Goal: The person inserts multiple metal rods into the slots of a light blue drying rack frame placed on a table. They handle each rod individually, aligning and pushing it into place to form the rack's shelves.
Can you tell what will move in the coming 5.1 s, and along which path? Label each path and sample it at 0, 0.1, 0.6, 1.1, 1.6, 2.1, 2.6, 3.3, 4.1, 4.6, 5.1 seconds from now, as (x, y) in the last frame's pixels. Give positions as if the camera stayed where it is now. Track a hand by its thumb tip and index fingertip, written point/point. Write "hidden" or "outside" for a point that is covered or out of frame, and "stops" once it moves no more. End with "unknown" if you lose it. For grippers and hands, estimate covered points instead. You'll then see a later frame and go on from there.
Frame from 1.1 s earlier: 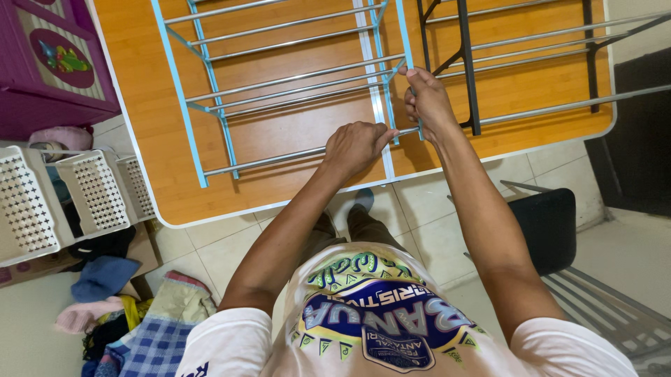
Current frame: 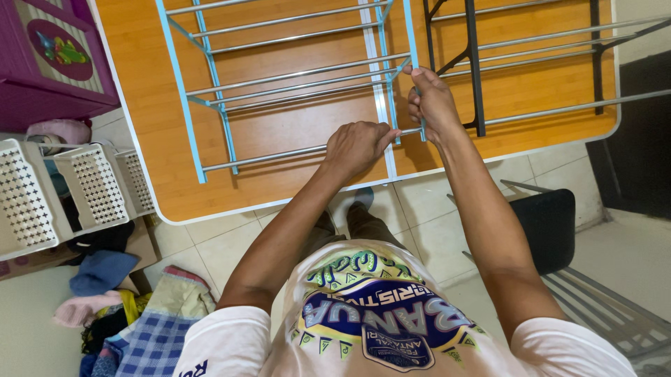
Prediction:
light blue rack with metal rods: (291, 58) (292, 58) (291, 59) (291, 59) (292, 59) (291, 59) (290, 59) (290, 57) (303, 41) (309, 48) (320, 44)
left hand: (400, 133)/(384, 143) (400, 133)/(383, 144) (399, 135)/(381, 145) (399, 134)/(379, 145) (398, 134)/(378, 146) (396, 134)/(379, 143) (395, 136)/(381, 142) (397, 137)/(383, 141) (185, 64)/(168, 62) (187, 73)/(203, 81) (200, 67)/(216, 73)
right hand: (416, 70)/(403, 71) (416, 71)/(403, 72) (416, 73)/(402, 72) (415, 73)/(402, 72) (416, 72)/(403, 73) (418, 83)/(404, 78) (422, 90)/(410, 106) (418, 93)/(408, 113) (425, 30)/(419, 40) (424, 36)/(413, 60) (434, 28)/(424, 54)

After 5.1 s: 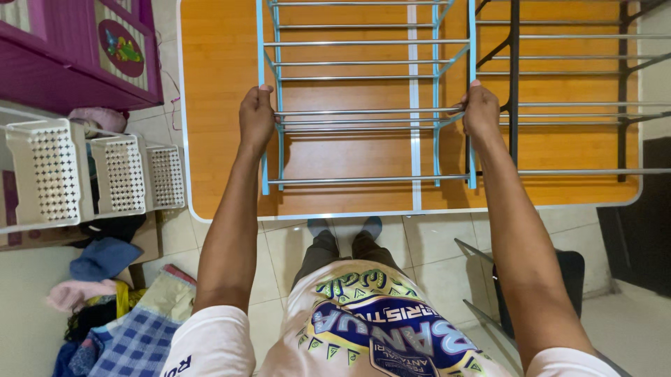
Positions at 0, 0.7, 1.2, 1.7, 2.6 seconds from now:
light blue rack with metal rods: (365, 80) (365, 78) (363, 80) (345, 92) (345, 92)
left hand: (264, 85)/(274, 92) (264, 85)/(273, 94) (281, 96)/(255, 75) (366, 149)/(352, 119) (424, 152)/(409, 105)
right hand: (477, 80)/(464, 101) (477, 81)/(463, 100) (475, 111)/(481, 105) (529, 163)/(536, 151) (646, 186)/(655, 172)

